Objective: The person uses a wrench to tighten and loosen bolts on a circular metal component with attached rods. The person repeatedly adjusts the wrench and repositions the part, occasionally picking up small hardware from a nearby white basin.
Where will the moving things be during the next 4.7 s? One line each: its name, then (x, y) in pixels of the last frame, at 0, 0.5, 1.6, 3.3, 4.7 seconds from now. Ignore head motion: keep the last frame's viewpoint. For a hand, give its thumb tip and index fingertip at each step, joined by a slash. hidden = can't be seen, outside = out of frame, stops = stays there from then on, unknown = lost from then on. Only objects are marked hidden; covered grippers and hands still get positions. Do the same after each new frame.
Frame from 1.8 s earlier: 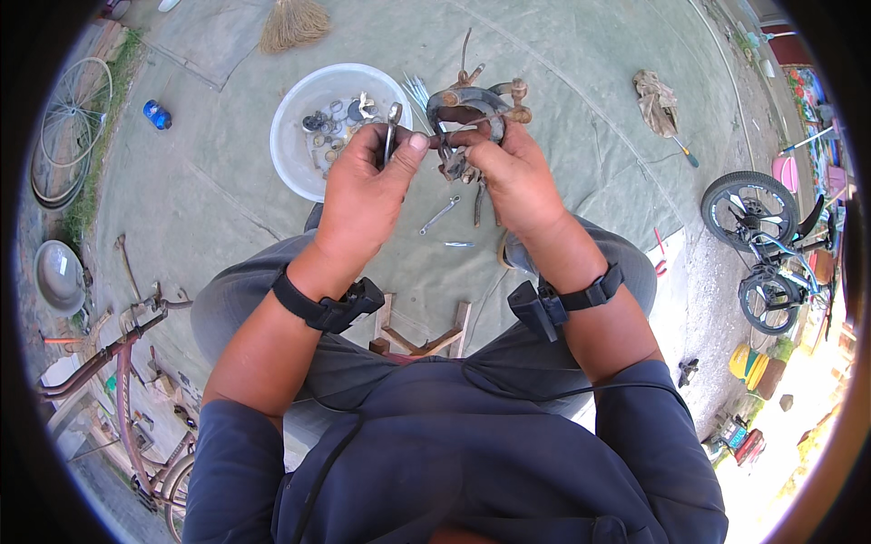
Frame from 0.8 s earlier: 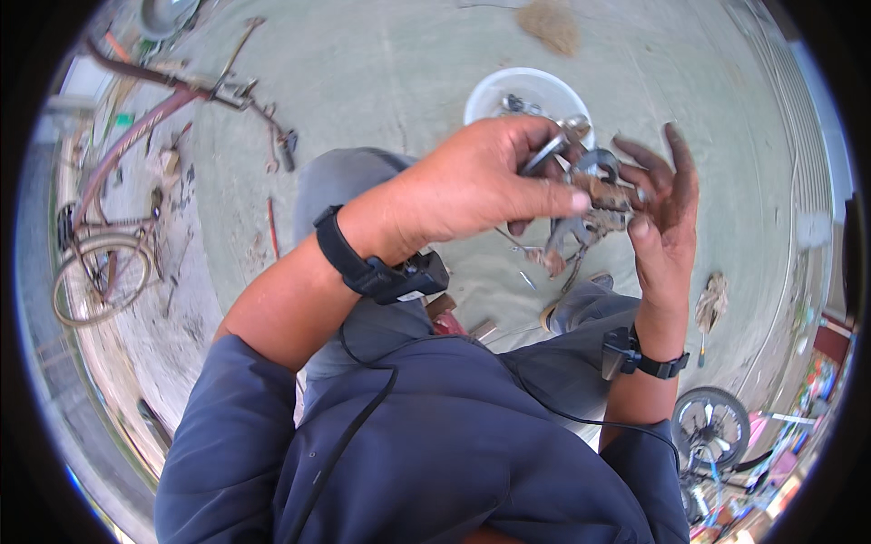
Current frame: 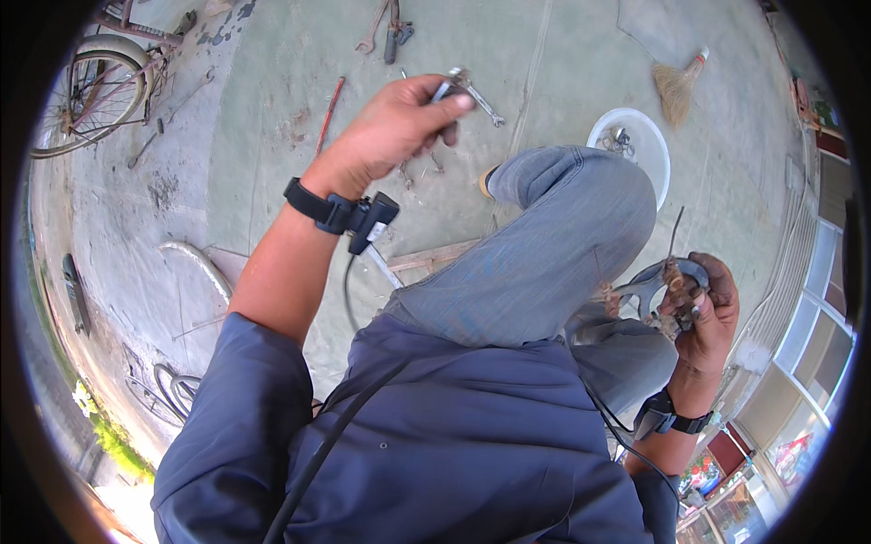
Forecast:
small silver open-end wrench: (444, 90) (387, 149) (484, 55) (744, 244) (730, 241)
dark bicycle brake caliper with spring and bolt: (663, 291) (707, 238) (703, 227) (728, 259) (718, 262)
rusty curved brake arm: (422, 160) (419, 158) (520, 69) (741, 277) (724, 296)
left hand: (468, 103)/(467, 113) (401, 153)/(397, 159) (499, 70)/(491, 69) (740, 264)/(735, 260) (726, 255)/(729, 250)
right hand: (699, 293)/(692, 251) (736, 247)/(729, 215) (726, 241)/(720, 221) (721, 273)/(723, 260) (705, 302)/(714, 287)

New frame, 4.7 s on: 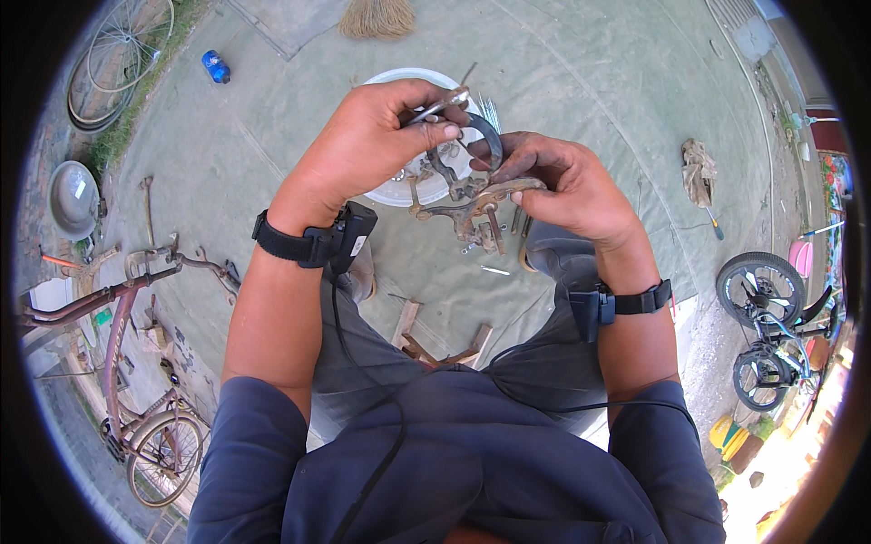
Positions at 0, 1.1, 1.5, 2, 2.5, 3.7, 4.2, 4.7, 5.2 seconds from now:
small silver open-end wrench: (433, 109) (346, 84) (339, 92) (346, 92) (416, 102) (421, 100) (434, 103) (443, 115) (448, 123)
dark bicycle brake caliper with spring and bolt: (460, 147) (391, 130) (390, 135) (396, 136) (448, 153) (511, 143) (509, 141) (513, 136) (506, 127)
rusty curved brake arm: (479, 200) (496, 179) (488, 187) (484, 186) (477, 185) stops
left hand: (452, 127)/(458, 108) (379, 95)/(378, 90) (366, 102)/(368, 96) (374, 105)/(374, 100) (445, 119)/(443, 110) (469, 122)/(462, 107) (479, 116)/(464, 111) (491, 129)/(476, 128) (511, 147)/(498, 134)
right hand: (522, 196)/(499, 174) (511, 187)/(506, 178) (499, 196)/(497, 188) (502, 193)/(503, 187) (531, 105)/(518, 101) (510, 166)/(480, 122) (496, 165)/(484, 122) (493, 161)/(495, 106) (489, 169)/(505, 96)

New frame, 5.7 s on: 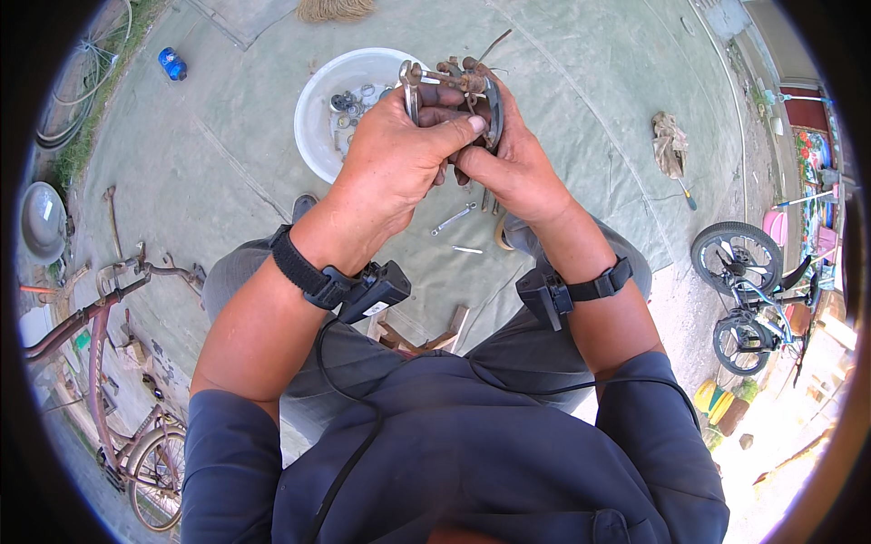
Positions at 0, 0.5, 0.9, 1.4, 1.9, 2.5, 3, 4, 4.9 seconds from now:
small silver open-end wrench: (411, 98) (414, 98) (396, 88) (354, 57) (403, 105) (386, 109) (397, 102) (402, 98) (432, 125)
dark bicycle brake caliper with spring and bolt: (474, 101) (476, 102) (481, 111) (475, 119) (471, 130) (477, 137) (492, 124) (504, 106) (527, 133)
left hand: (480, 123)/(460, 106) (478, 121)/(462, 104) (454, 104)/(442, 91) (389, 72)/(375, 48) (396, 115)/(414, 93) (389, 122)/(402, 97) (400, 106)/(402, 106) (402, 108)/(410, 92) (429, 130)/(441, 122)
right hand: (459, 150)/(470, 74) (462, 147)/(467, 72) (484, 123)/(458, 86) (494, 111)/(458, 112) (500, 117)/(468, 139) (506, 128)/(471, 139) (525, 121)/(493, 113) (549, 99)/(513, 89) (575, 108)/(530, 101)

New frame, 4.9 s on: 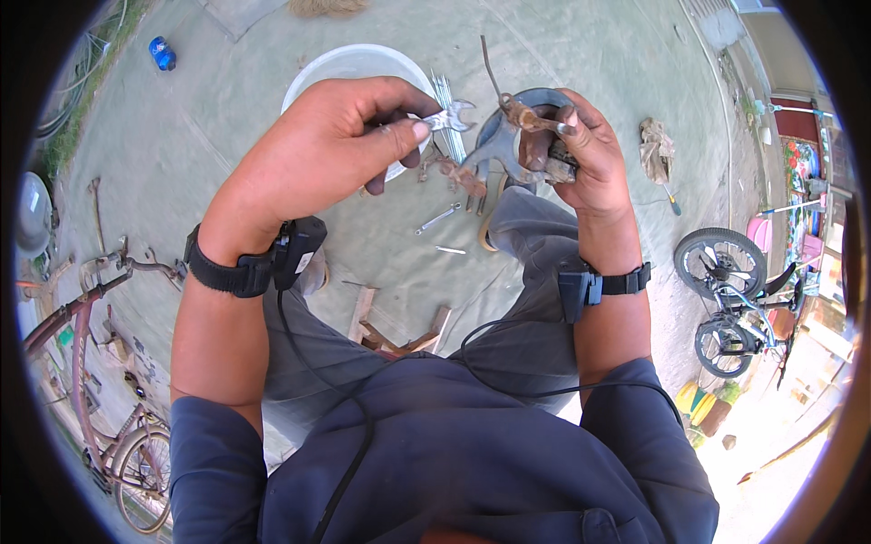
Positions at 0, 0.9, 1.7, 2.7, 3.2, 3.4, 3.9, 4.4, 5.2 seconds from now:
small silver open-end wrench: (425, 124) (474, 161) (446, 171) (465, 146) (456, 130) (457, 130) (449, 137) stops
dark bicycle brake caliper with spring and bolt: (520, 136) (555, 163) (511, 178) (520, 151) (503, 135) (500, 135) (495, 131) (492, 130) (497, 137)
left hand: (421, 129)/(433, 121) (450, 176)/(473, 150) (434, 177)/(452, 160) (445, 158)/(464, 146) (443, 128)/(451, 135) (444, 115)/(452, 137) (439, 113)/(456, 133) (433, 110)/(455, 128) (446, 123)/(457, 127)
right hand: (570, 112)/(524, 104) (603, 136)/(540, 115) (546, 143)/(509, 135) (562, 115)/(515, 101) (553, 98)/(510, 92) (554, 97)/(509, 95) (553, 96)/(516, 114) (546, 91)/(529, 128) (543, 96)/(505, 102)

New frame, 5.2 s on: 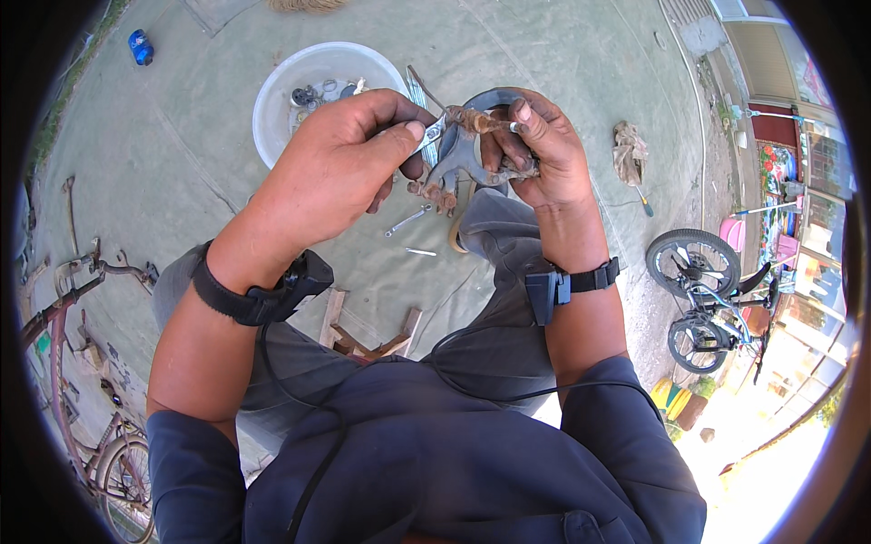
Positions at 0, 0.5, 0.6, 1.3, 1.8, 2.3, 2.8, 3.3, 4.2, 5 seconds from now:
small silver open-end wrench: (426, 137) (425, 135) (424, 131) (429, 135) (424, 152) (422, 162) (388, 111) (371, 82) (361, 77) (357, 80)
dark bicycle brake caliper with spring and bolt: (472, 140) (476, 136) (477, 134) (470, 137) (473, 159) (474, 170) (475, 140) (451, 153) (442, 150) (437, 148)
left hand: (421, 125)/(431, 130) (420, 122)/(429, 127) (418, 119)/(428, 125) (423, 135)/(430, 137) (418, 152)/(423, 152) (413, 161)/(419, 159) (398, 115)/(393, 115) (394, 97)/(393, 106) (385, 88)/(393, 100) (381, 90)/(386, 104)
right hand: (521, 100)/(482, 105) (527, 96)/(490, 112) (528, 95)/(493, 113) (519, 99)/(481, 106) (512, 115)/(472, 115) (512, 121)/(468, 121) (516, 103)/(479, 107) (489, 109)/(457, 116) (474, 130)/(448, 115) (470, 126)/(446, 118)

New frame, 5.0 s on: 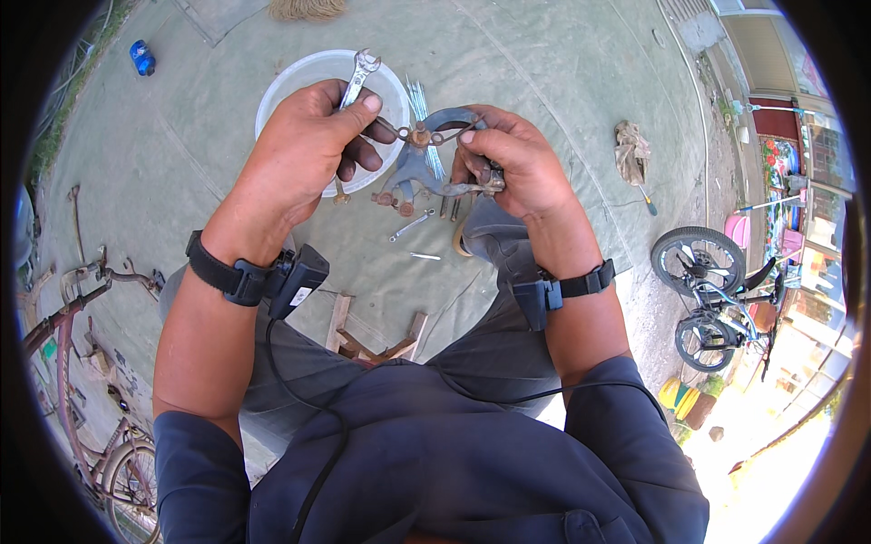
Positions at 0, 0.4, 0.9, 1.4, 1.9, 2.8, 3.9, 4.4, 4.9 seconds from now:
small silver open-end wrench: (354, 88) (356, 92) (346, 75) (438, 135) (433, 139) (409, 175) (454, 147) (455, 135) (452, 114)
dark bicycle brake caliper with spring and bolt: (434, 152) (432, 152) (428, 139) (488, 135) (478, 145) (466, 185) (524, 157) (506, 146) (485, 129)
left hand: (377, 97)/(383, 111) (377, 98)/(382, 113) (378, 84)/(381, 98) (432, 144)/(443, 152) (432, 150)/(442, 166) (414, 185)/(406, 190) (451, 165)/(462, 134) (450, 155)/(458, 119) (445, 126)/(448, 97)
right hand: (466, 131)/(443, 123) (462, 132)/(441, 124) (479, 104)/(451, 105) (523, 81)/(492, 101) (512, 79)/(493, 116) (481, 115)/(478, 140) (532, 91)/(499, 137) (515, 90)/(462, 110) (504, 84)/(454, 97)

